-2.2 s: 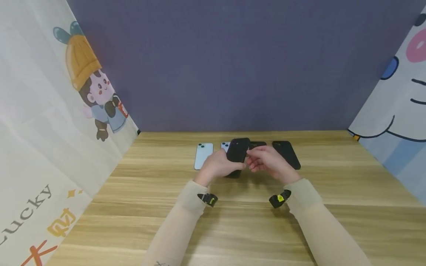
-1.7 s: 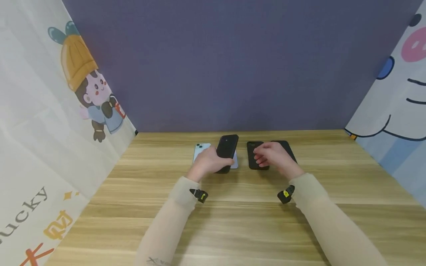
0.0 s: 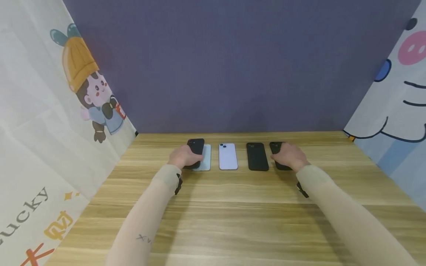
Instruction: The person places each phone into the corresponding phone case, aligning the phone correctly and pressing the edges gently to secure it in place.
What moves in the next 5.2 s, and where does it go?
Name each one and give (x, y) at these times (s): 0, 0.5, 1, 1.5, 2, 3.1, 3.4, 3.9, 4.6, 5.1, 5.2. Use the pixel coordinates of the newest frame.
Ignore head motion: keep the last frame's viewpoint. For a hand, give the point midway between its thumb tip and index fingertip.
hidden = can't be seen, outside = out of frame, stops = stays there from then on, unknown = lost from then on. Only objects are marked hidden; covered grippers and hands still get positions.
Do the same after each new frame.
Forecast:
phone in black case: (194, 153) (185, 155) (181, 157) (179, 157) stops
left hand: (197, 159) (189, 161) (186, 163) (184, 163) (182, 162) (184, 158) (194, 158) (206, 160) (204, 157) stops

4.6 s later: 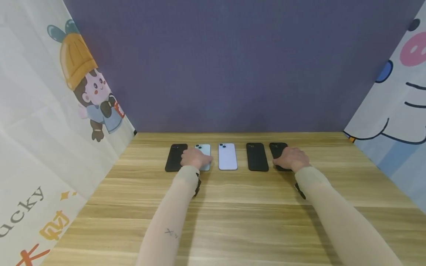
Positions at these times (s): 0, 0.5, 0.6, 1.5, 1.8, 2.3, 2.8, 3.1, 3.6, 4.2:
light blue phone: (202, 157) (203, 157) (203, 157) (203, 156) (204, 156) (207, 156) (214, 154) (218, 154) (223, 153) (228, 153)
black phone case: (281, 156) (281, 156) (281, 156) (281, 155) (281, 156) (276, 153) (264, 149) (257, 150) (249, 151) (244, 152)
left hand: (203, 157) (202, 157) (202, 157) (197, 157) (197, 155) (200, 154) (209, 155) (214, 155) (218, 155) (224, 155)
right hand: (282, 161) (282, 161) (282, 162) (282, 163) (282, 164) (277, 161) (267, 158) (261, 159) (253, 156) (248, 156)

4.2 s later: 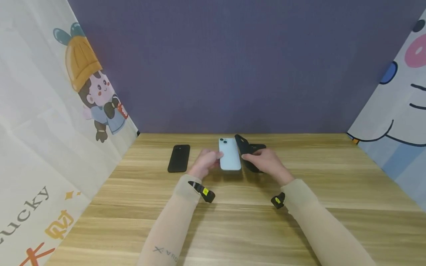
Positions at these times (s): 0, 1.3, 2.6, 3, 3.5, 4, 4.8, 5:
left hand: (226, 156) (232, 157) (234, 157) stops
right hand: (250, 157) (243, 158) (242, 159) (242, 159) (244, 158) (248, 159) stops

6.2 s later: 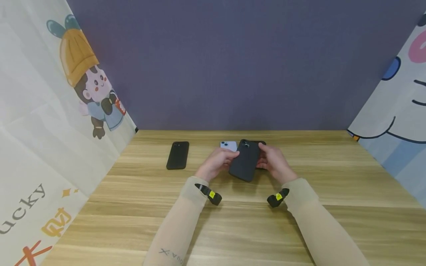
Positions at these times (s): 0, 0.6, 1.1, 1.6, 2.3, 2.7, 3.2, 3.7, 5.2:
black phone case: (245, 160) (246, 162) (247, 168) (247, 169) (248, 170) (247, 170) (248, 172) (248, 172) (246, 165)
left hand: (243, 157) (244, 159) (247, 162) (247, 163) (248, 163) (248, 163) (248, 164) (249, 164) (244, 160)

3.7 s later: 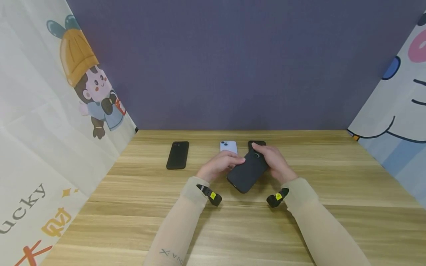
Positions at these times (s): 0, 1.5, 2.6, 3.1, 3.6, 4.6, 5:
black phone case: (248, 171) (246, 164) (245, 156) (245, 155) (246, 153) stops
left hand: (249, 163) (243, 160) (236, 149) (234, 148) (233, 143) (232, 145) (229, 144)
right hand: (254, 148) (256, 145) (260, 143) stops

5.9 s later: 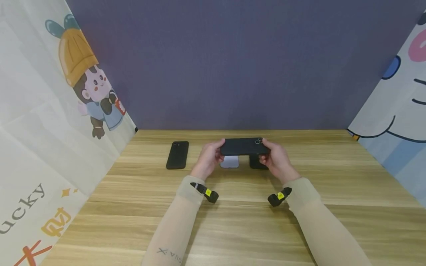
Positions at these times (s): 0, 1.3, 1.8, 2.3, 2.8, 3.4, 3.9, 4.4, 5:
left hand: (227, 143) (220, 144) (222, 144) (228, 145) (231, 147) (231, 147) (232, 146) (233, 146) (238, 150)
right hand: (264, 141) (257, 146) (254, 148) (255, 146) (256, 144) (254, 148) (251, 150) (251, 150) (250, 153)

